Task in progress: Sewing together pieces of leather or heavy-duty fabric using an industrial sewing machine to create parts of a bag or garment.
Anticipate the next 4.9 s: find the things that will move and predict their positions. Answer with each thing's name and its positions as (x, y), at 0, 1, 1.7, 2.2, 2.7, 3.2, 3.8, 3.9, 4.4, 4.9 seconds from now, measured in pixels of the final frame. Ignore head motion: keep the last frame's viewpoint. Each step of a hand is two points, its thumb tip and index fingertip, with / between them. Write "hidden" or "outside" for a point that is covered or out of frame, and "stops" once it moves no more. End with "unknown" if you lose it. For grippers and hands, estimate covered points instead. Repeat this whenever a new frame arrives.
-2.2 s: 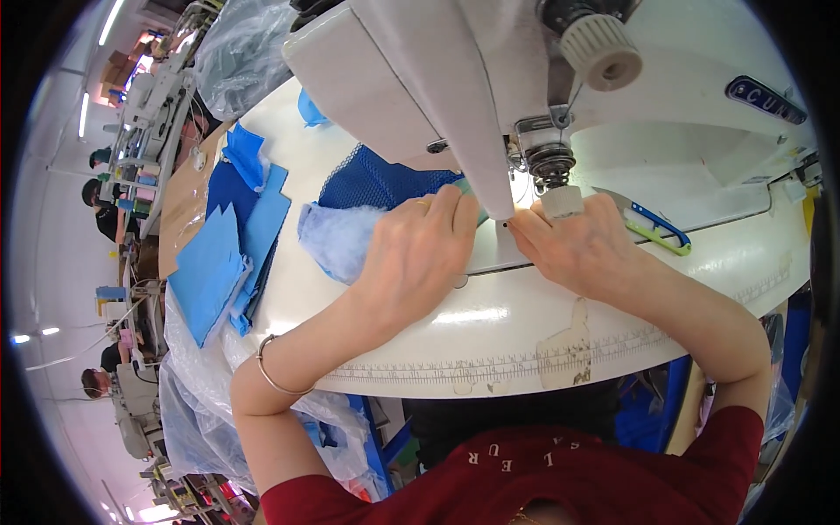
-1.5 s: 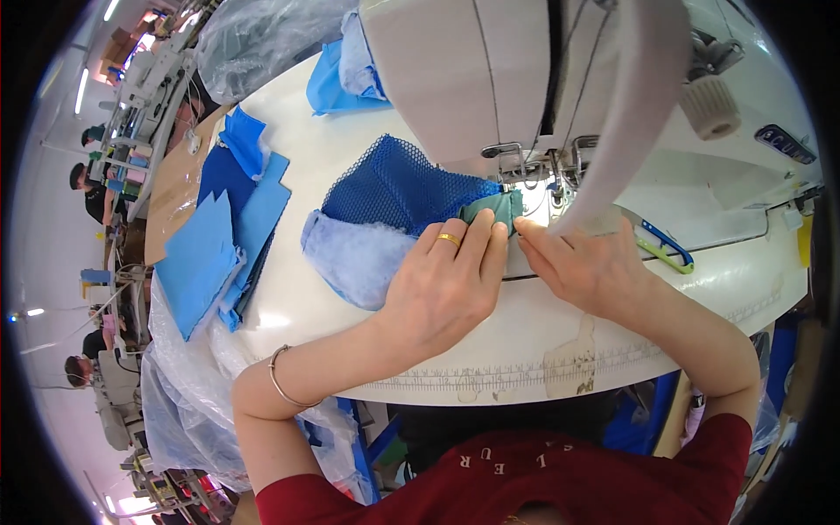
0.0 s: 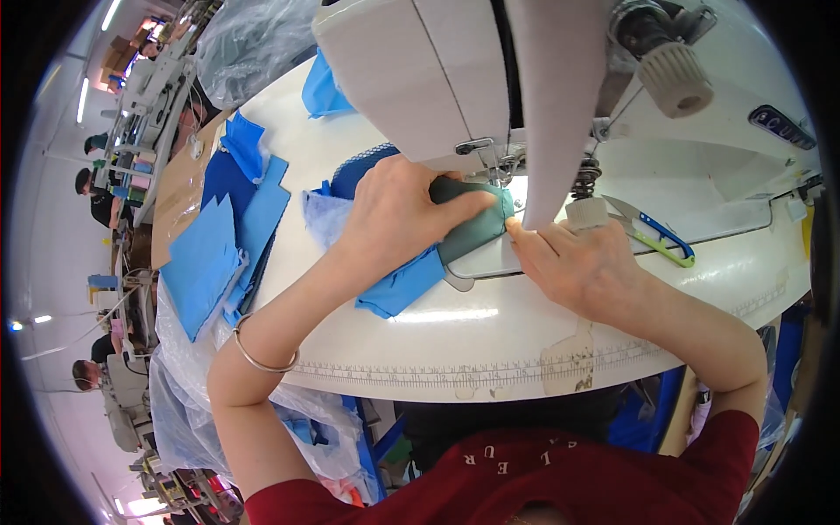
blue and green fabric piece with mesh panel: (407, 236) (402, 231) (403, 229) (403, 224) (407, 222) (403, 221) stops
left hand: (464, 198)/(448, 191) (471, 192)/(460, 178) (477, 181)/(466, 172) (478, 179)/(471, 169) (482, 180)/(476, 167) (477, 184)/(471, 168) (480, 179)/(469, 167) (478, 178)/(467, 166) (476, 174)/(469, 161) (479, 168)/(471, 153)
right hand: (536, 251)/(528, 235) (509, 245)/(510, 206) (525, 217)/(527, 201) (560, 191)/(565, 197) (555, 204)/(566, 201) (532, 239)/(519, 218) (535, 235)/(520, 211) (536, 235)/(519, 210) (531, 234)/(517, 204) (541, 225)/(529, 202)

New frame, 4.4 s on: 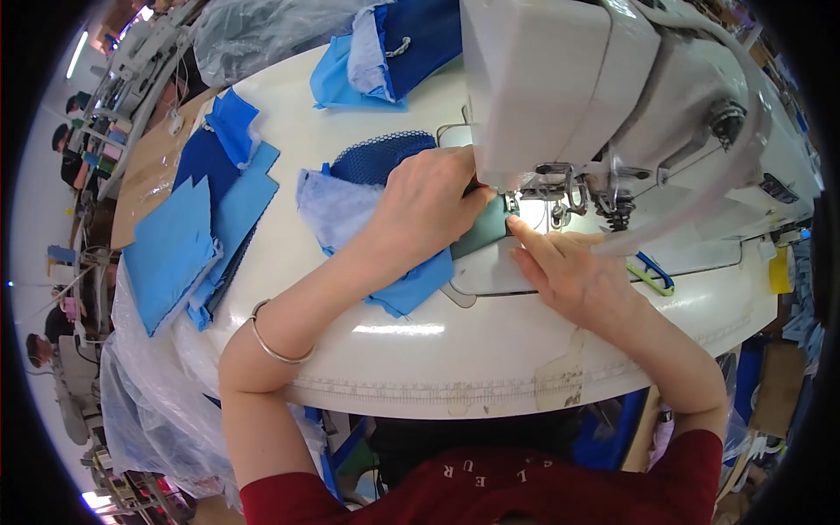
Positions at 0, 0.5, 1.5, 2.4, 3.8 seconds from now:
blue and green fabric piece with mesh panel: (400, 226) (401, 224) (395, 218) (392, 213) (365, 419)
left hand: (484, 192)/(477, 178) (487, 186)/(481, 170) (474, 182)/(474, 169) (461, 174)/(468, 159) (388, 393)/(396, 356)
right hand: (527, 256)/(519, 225) (539, 248)/(532, 225) (518, 250)/(521, 224) (522, 249)/(540, 257) (410, 443)/(416, 407)

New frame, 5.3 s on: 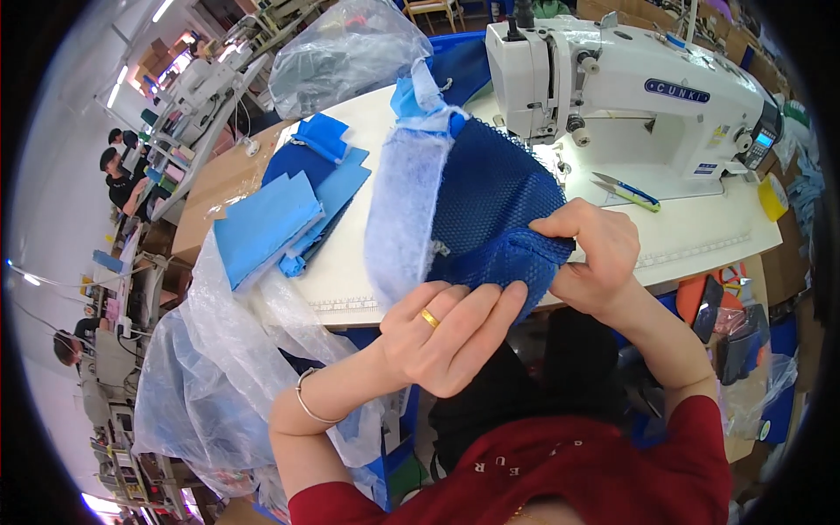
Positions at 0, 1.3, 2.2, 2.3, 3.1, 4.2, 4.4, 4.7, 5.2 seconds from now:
blue and green fabric piece with mesh panel: (466, 203) (478, 263) (469, 260) (469, 258) (467, 248) (466, 319) (468, 326) (486, 346) (509, 328)
left hand: (484, 319)/(511, 284) (507, 298)/(519, 254) (495, 280)/(481, 266) (491, 274)/(486, 251) (474, 268)/(486, 259) (465, 270)/(478, 269) (469, 267)/(481, 277) (456, 239)/(488, 251) (474, 252)/(480, 234)
right hand: (533, 242)/(539, 228) (522, 287)/(509, 271) (517, 269)/(498, 266) (512, 276)/(495, 270) (518, 281)/(509, 269) (514, 293)/(498, 261) (518, 279)/(492, 240) (517, 272)/(497, 220) (533, 272)/(514, 219)

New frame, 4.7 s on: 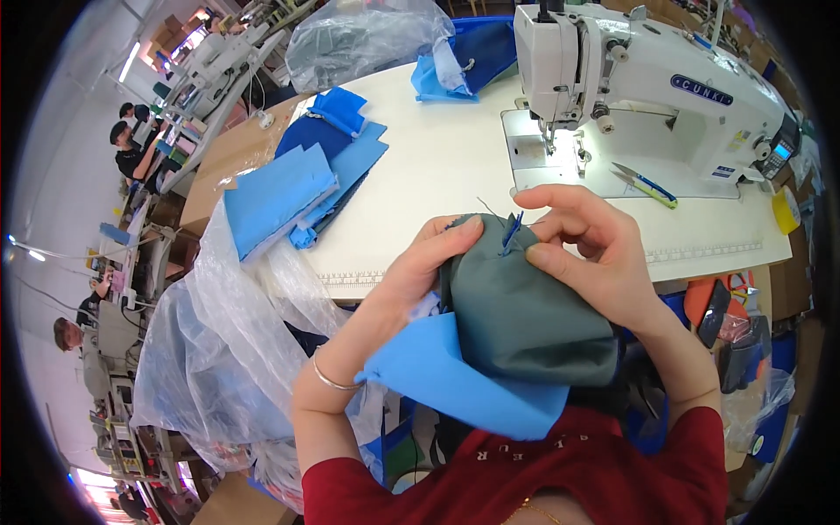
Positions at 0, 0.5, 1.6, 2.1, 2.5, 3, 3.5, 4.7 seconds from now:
blue and green fabric piece with mesh panel: (499, 328) (525, 310) (530, 305) (533, 302) (535, 311) (535, 306) (539, 306) (507, 309)
left hand: (474, 215)/(506, 231) (492, 231)/(499, 213) (520, 250)/(522, 243) (512, 247)/(515, 246) (528, 258)/(531, 257) (523, 253)/(529, 254) (521, 259)/(527, 260) (514, 226)/(522, 228)
right hand: (536, 253)/(518, 199) (551, 254)/(536, 198) (571, 268)/(558, 238) (579, 238)/(580, 228) (558, 263)/(553, 244) (559, 260)/(564, 240) (585, 217)/(596, 207) (555, 227)/(544, 219)

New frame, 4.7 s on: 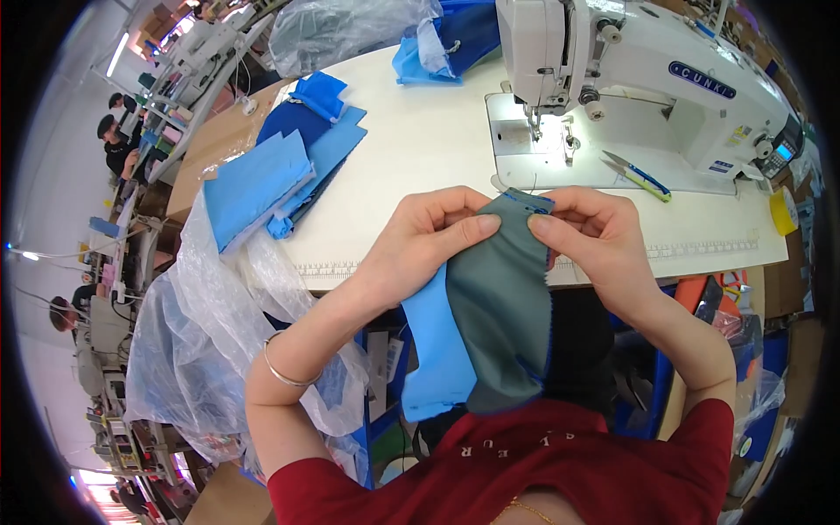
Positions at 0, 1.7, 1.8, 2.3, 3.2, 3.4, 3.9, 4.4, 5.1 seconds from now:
blue and green fabric piece with mesh panel: (483, 308) (457, 150) (454, 152) (455, 148) (453, 136) (448, 132) stops
left hand: (492, 220)/(502, 221) (516, 178)/(533, 160) (519, 181)/(536, 166) (517, 173)/(532, 159) (512, 156)/(522, 144) (511, 151)/(519, 140) (519, 159)/(525, 147) stops
right hand: (537, 223)/(526, 212) (551, 185)/(556, 179) (555, 218)/(564, 210) (563, 202)/(558, 183) (554, 189)/(546, 169) (554, 189)/(548, 171) (550, 187)/(549, 167) (551, 183)/(551, 161) (552, 182)/(551, 157)

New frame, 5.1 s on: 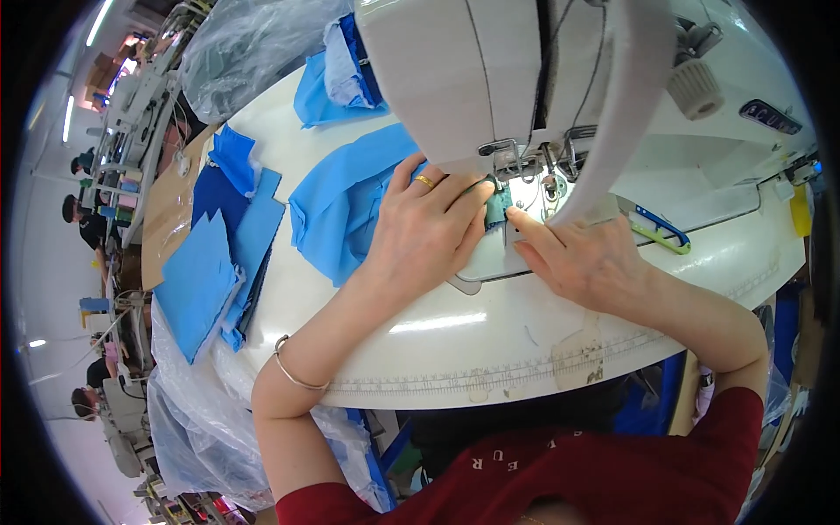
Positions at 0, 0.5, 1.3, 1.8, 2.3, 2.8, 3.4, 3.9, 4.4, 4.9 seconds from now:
blue and green fabric piece with mesh panel: (374, 199) (376, 201) (374, 200) (368, 191) (368, 189) (367, 182) (372, 192) (364, 231) stops
left hand: (474, 212)/(479, 194) (475, 209)/(480, 191) (472, 216)/(485, 200) (465, 218)/(486, 205) (463, 212)/(487, 201) (457, 203)/(479, 188) (456, 213)/(480, 197) (438, 258)/(465, 241) (444, 254)/(465, 239) (451, 252)/(469, 240)
right hand: (524, 245)/(521, 212) (525, 243)/(520, 212) (528, 238)/(528, 209) (531, 235)/(524, 210) (531, 231)/(523, 205) (524, 229)/(522, 203) (526, 232)/(520, 210) (543, 227)/(522, 202) (543, 228)/(524, 203) (544, 217)/(527, 199)

